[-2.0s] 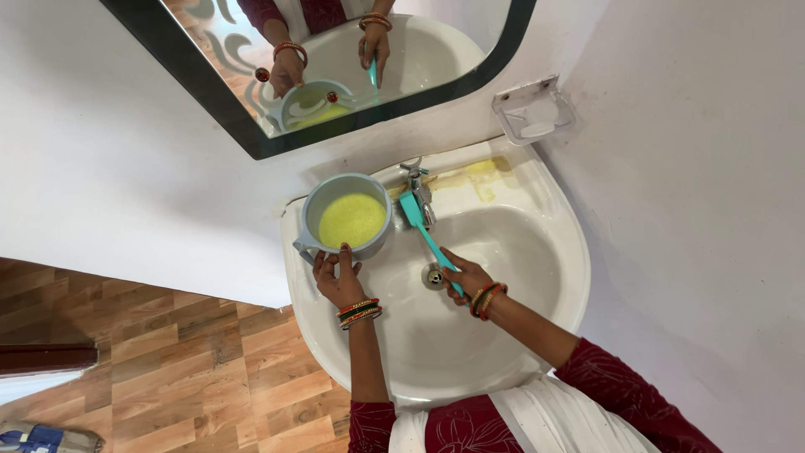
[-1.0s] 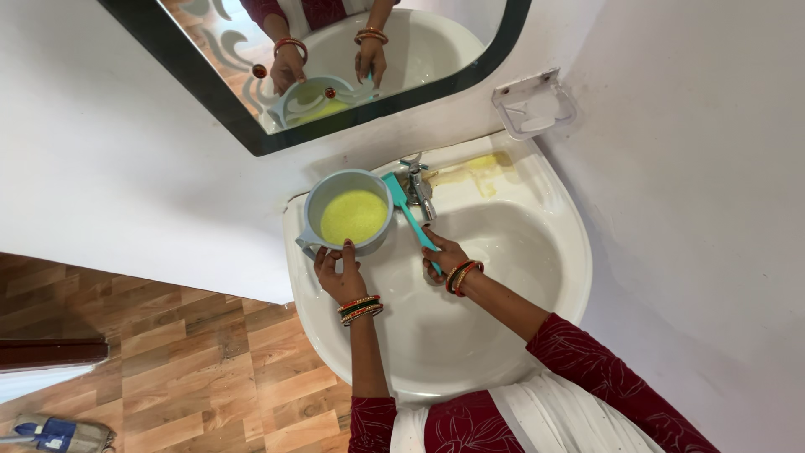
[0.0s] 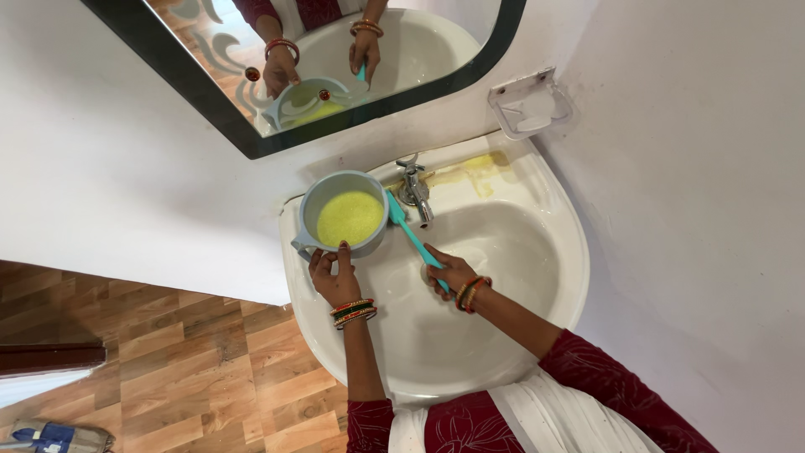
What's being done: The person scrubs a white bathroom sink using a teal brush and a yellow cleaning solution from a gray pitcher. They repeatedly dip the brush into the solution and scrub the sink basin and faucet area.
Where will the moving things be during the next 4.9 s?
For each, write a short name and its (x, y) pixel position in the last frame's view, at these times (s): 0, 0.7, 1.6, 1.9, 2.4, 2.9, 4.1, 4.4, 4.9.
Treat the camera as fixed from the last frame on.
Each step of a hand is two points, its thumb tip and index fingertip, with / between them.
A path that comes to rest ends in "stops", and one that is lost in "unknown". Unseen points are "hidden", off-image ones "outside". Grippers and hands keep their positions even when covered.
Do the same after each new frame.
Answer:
teal scrub brush: (418, 243) (418, 245) (432, 246) (423, 227) (432, 247) (415, 229) (432, 243) (419, 230) (431, 241)
right hand: (428, 269)/(426, 245) (425, 271)/(423, 247) (448, 277)/(444, 253) (435, 257)/(434, 234) (448, 278)/(446, 255) (426, 258)/(424, 235) (451, 272)/(447, 252) (434, 258)/(430, 236) (449, 272)/(445, 250)

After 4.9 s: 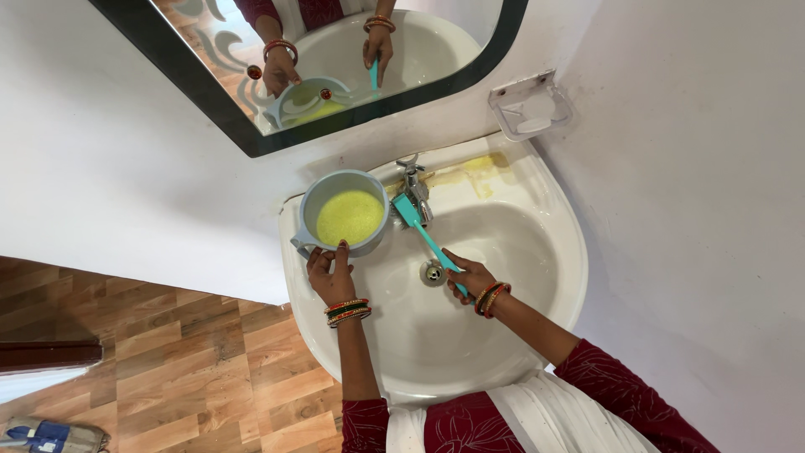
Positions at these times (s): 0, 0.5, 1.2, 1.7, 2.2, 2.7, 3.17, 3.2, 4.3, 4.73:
teal scrub brush: (430, 242) (415, 239) (412, 229) (424, 236) (414, 245) (414, 224) (426, 240) (426, 240) (417, 231) (427, 243)
right hand: (448, 272)/(444, 251) (427, 266)/(424, 245) (423, 257)/(422, 236) (438, 265)/(437, 245) (424, 269)/(422, 248) (424, 253)/(424, 231) (438, 268)/(435, 248) (441, 268)/(437, 248) (431, 260)/(428, 239) (442, 271)/(439, 250)

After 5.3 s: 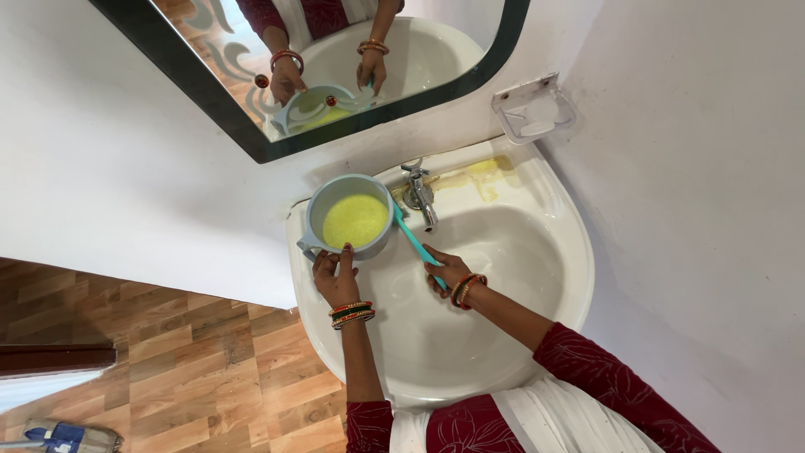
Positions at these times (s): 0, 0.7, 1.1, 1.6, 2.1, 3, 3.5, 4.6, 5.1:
teal scrub brush: (416, 244) (415, 232) (432, 242) (417, 242) (426, 236) (424, 243) (435, 251) (432, 276) (473, 252)
right hand: (426, 266)/(423, 246) (425, 259)/(425, 240) (446, 271)/(444, 253) (428, 267)/(427, 247) (439, 265)/(438, 246) (440, 274)/(437, 252) (452, 277)/(447, 271) (455, 294)/(458, 291) (499, 270)/(503, 262)

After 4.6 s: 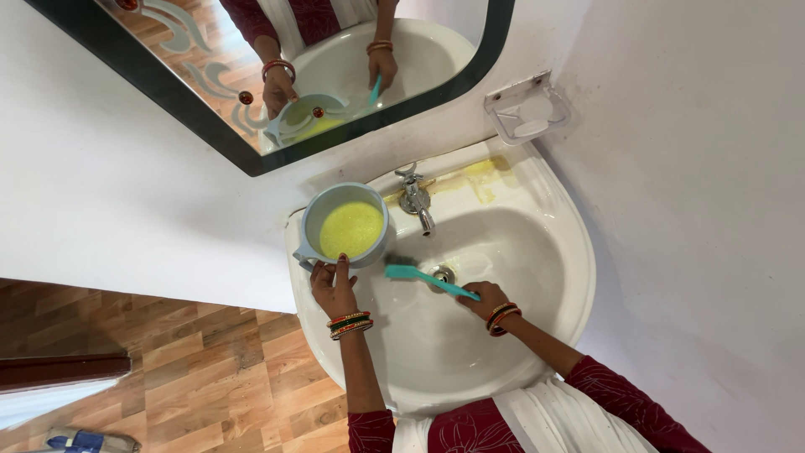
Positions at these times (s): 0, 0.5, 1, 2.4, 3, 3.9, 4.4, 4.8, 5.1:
teal scrub brush: (434, 281) (475, 255) (457, 276) (464, 252) (491, 257) (475, 272) (467, 278) (456, 312) (504, 266)
right hand: (458, 298)/(461, 295) (501, 273)/(505, 265) (479, 283)/(481, 279) (488, 253)/(493, 248) (513, 257)/(520, 258) (501, 274)/(502, 273) (489, 283)/(493, 284) (483, 312)/(481, 307) (527, 273)/(533, 275)

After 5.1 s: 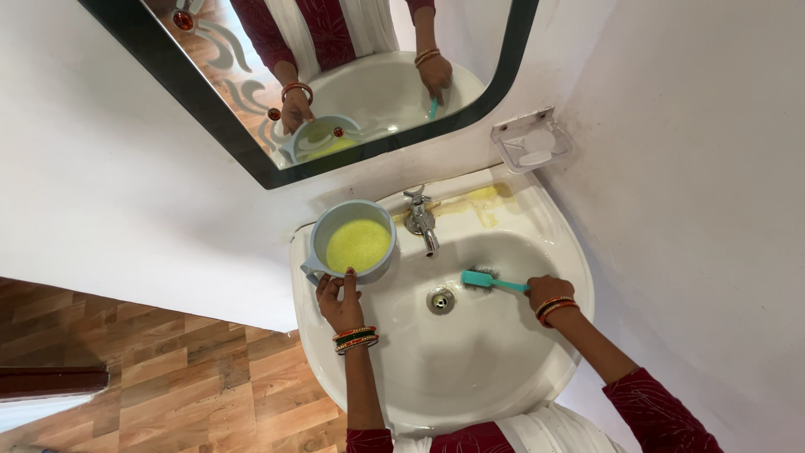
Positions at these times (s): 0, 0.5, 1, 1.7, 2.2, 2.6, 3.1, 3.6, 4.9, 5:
teal scrub brush: (503, 284) (430, 334) (480, 285) (489, 282) (458, 326) (498, 286) (500, 294) (471, 336) (478, 343) (484, 335)
right hand: (526, 292)/(532, 295) (458, 335)/(457, 331) (504, 293)/(508, 292) (512, 291)/(518, 294) (484, 331)/(484, 329) (521, 297)/(526, 298) (522, 303)/(527, 305) (502, 338)/(502, 333) (510, 344)/(512, 338) (515, 335)/(515, 330)

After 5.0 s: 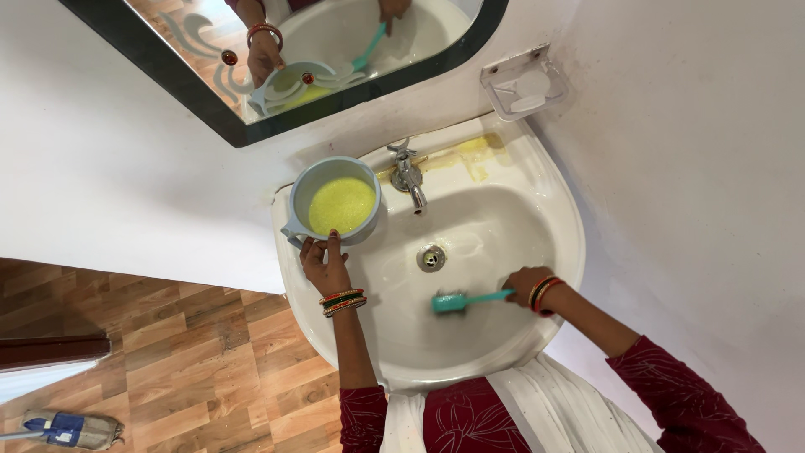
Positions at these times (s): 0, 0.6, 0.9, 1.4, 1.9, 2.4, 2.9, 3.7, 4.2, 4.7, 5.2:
teal scrub brush: (477, 298) (440, 271) (456, 261) (447, 265) (460, 260) (413, 291) (461, 253) (465, 256) (427, 276) (461, 254) (424, 293)
right hand: (508, 297)/(508, 292) (462, 283)/(470, 281) (477, 269)/(483, 267) (467, 276)/(474, 274) (485, 267)/(487, 265) (440, 299)/(440, 293) (484, 262)/(493, 261) (488, 266)/(491, 262) (453, 286)/(456, 278) (486, 263)/(492, 259) (452, 299)/(452, 291)

